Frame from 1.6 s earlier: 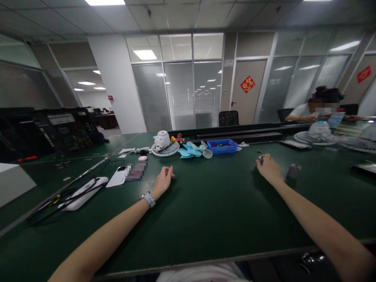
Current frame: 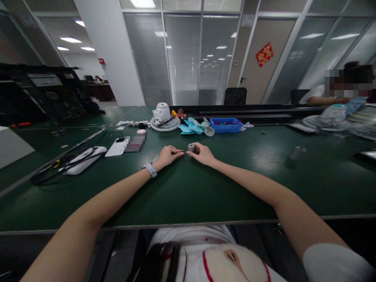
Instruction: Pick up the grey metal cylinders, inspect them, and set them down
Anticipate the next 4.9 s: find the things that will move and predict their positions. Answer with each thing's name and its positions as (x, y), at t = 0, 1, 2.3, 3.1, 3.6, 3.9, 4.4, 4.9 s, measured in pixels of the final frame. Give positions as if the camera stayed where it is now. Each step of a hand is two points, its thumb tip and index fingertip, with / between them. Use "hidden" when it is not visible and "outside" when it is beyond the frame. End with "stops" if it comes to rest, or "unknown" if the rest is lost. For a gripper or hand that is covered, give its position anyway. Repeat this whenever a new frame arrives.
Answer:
grey metal cylinder: (192, 149) (256, 143) (256, 143) (258, 144) (258, 144) (227, 141) (193, 154) (193, 153)
tiny black part: (183, 153) (182, 155) (256, 135) (259, 140) (258, 140) (226, 138) (192, 150) (182, 157)
left hand: (183, 153)/(183, 153) (165, 140)/(166, 144) (168, 141)/(168, 145) (162, 142)/(159, 142) (162, 142)/(160, 142) (169, 141)/(168, 141) (192, 149)/(193, 147) (182, 158)/(181, 152)
right hand: (188, 153)/(190, 147) (189, 157)/(186, 152) (259, 136)/(257, 134) (252, 142)/(257, 141) (252, 142)/(259, 141) (220, 143)/(224, 140) (186, 159)/(189, 153) (189, 158)/(191, 151)

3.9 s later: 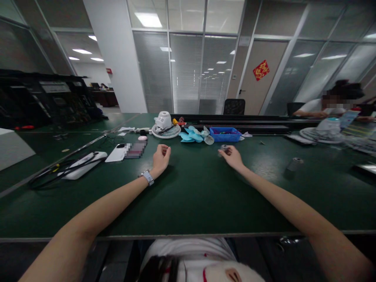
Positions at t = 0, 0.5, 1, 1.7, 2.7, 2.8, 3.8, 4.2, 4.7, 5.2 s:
grey metal cylinder: (226, 150) (193, 161) (193, 160) (256, 151) (256, 151) (256, 151) (256, 151) (256, 151) (257, 153) (248, 149)
tiny black part: (225, 146) (192, 157) (181, 164) (179, 165) (231, 139) (246, 134) (254, 144) (257, 148) (258, 149) (248, 145)
left hand: (170, 148)/(168, 148) (192, 156)/(192, 155) (181, 165)/(180, 159) (171, 148)/(176, 151) (168, 147)/(173, 152) (169, 147)/(173, 152) (169, 148)/(172, 153) (165, 148)/(161, 149) (163, 148)/(155, 148) (165, 149)/(157, 148)
right hand: (220, 151)/(223, 148) (186, 167)/(188, 160) (189, 165)/(190, 159) (249, 150)/(261, 143) (234, 142)/(229, 141) (248, 138)/(244, 136) (257, 145)/(255, 143) (250, 152)/(261, 146) (251, 152)/(260, 150) (238, 148)/(245, 147)

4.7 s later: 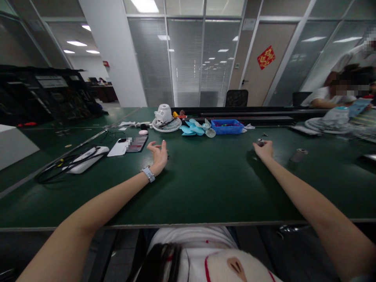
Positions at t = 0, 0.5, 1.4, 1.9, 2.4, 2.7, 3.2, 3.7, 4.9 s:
grey metal cylinder: (260, 144) (250, 141) (192, 152) (231, 140) (256, 143) stops
tiny black part: (260, 141) (250, 137) (186, 147) (181, 158) (181, 158) (181, 158) (236, 136) (257, 137) (259, 140)
left hand: (164, 141)/(156, 141) (166, 142)/(157, 141) (187, 148)/(180, 136) (179, 149)/(175, 143) (170, 141)/(169, 144) (164, 140)/(163, 144) (166, 140)/(165, 144) stops
right hand: (253, 144)/(262, 142) (240, 140)/(247, 138) (187, 159)/(192, 153) (225, 144)/(230, 141) (243, 139)/(253, 131) (182, 159)/(182, 155) (236, 137)/(235, 136) (258, 137)/(259, 138) (250, 143)/(258, 142)

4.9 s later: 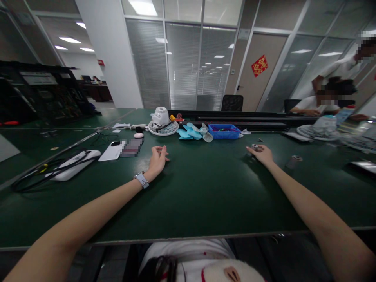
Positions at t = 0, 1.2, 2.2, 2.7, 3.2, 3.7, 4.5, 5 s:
grey metal cylinder: (255, 150) (190, 158) (246, 148) (252, 149) stops
tiny black part: (256, 146) (189, 154) (180, 162) (180, 162) (186, 159) (252, 142) (254, 143) (254, 145)
left hand: (165, 147)/(162, 149) (187, 154)/(187, 152) (179, 157)/(179, 158) (166, 148)/(166, 150) (167, 148)/(167, 149) (167, 149)/(167, 150) (166, 149)/(166, 150) (159, 145)/(161, 150)
right hand: (247, 148)/(254, 147) (185, 164)/(187, 158) (238, 148)/(243, 146) (218, 152)/(218, 146) (189, 158)/(188, 157) (253, 142)/(254, 143) (256, 143)/(257, 145) (246, 149)/(252, 149)

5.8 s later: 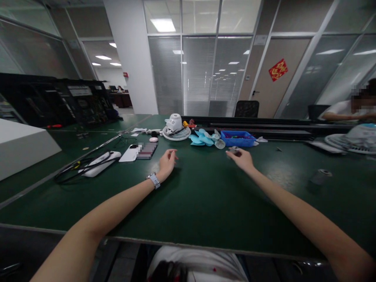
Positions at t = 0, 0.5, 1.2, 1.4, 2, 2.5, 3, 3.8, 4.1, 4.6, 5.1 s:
grey metal cylinder: (234, 150) (203, 163) (220, 159) (261, 157) (270, 160) (270, 160) (270, 160) (270, 160) (271, 160) (272, 160) (270, 156)
tiny black part: (234, 147) (203, 160) (192, 168) (192, 168) (191, 167) (190, 169) (256, 152) (268, 155) (272, 155) (273, 156) (270, 151)
left hand: (175, 152)/(177, 151) (202, 160)/(205, 158) (193, 168)/(190, 162) (192, 167)/(188, 161) (174, 150)/(171, 153) (175, 152)/(173, 154) (176, 153)/(173, 154) (177, 153)/(174, 154) (176, 154)/(172, 153) (176, 157)/(171, 153) (175, 157)/(171, 153)
right hand: (228, 153)/(231, 151) (197, 169)/(199, 167) (215, 162)/(216, 156) (251, 157)/(255, 157) (227, 160)/(227, 152) (197, 169)/(189, 169) (262, 152)/(258, 151) (270, 155)/(269, 152) (262, 160)/(274, 157) (264, 161)/(273, 157) (258, 153)/(265, 151)

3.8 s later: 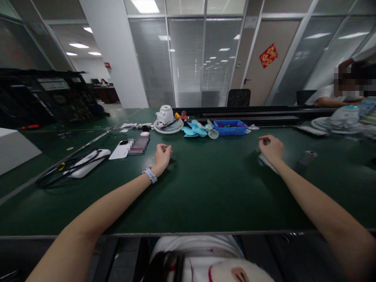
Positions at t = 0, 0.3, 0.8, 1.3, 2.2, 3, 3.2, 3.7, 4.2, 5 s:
grey metal cylinder: (263, 144) (262, 145) (263, 145) (261, 141) (198, 153) (265, 146) stops
tiny black part: (259, 141) (263, 141) (264, 141) (261, 138) (197, 147) (188, 160) (188, 160) (185, 159) (258, 136) (264, 139)
left hand: (170, 146)/(166, 147) (169, 147)/(165, 147) (169, 150)/(164, 146) (169, 150)/(164, 146) (195, 146)/(192, 143) (171, 145)/(170, 146) (168, 145)/(166, 146) (169, 148)/(167, 146) stops
right hand: (261, 141)/(260, 138) (254, 147)/(265, 142) (256, 147)/(264, 143) (250, 140)/(257, 137) (193, 158)/(197, 148) (256, 146)/(265, 144) (253, 144)/(265, 136) (186, 160)/(182, 158) (260, 138)/(258, 136) (266, 139)/(265, 138)

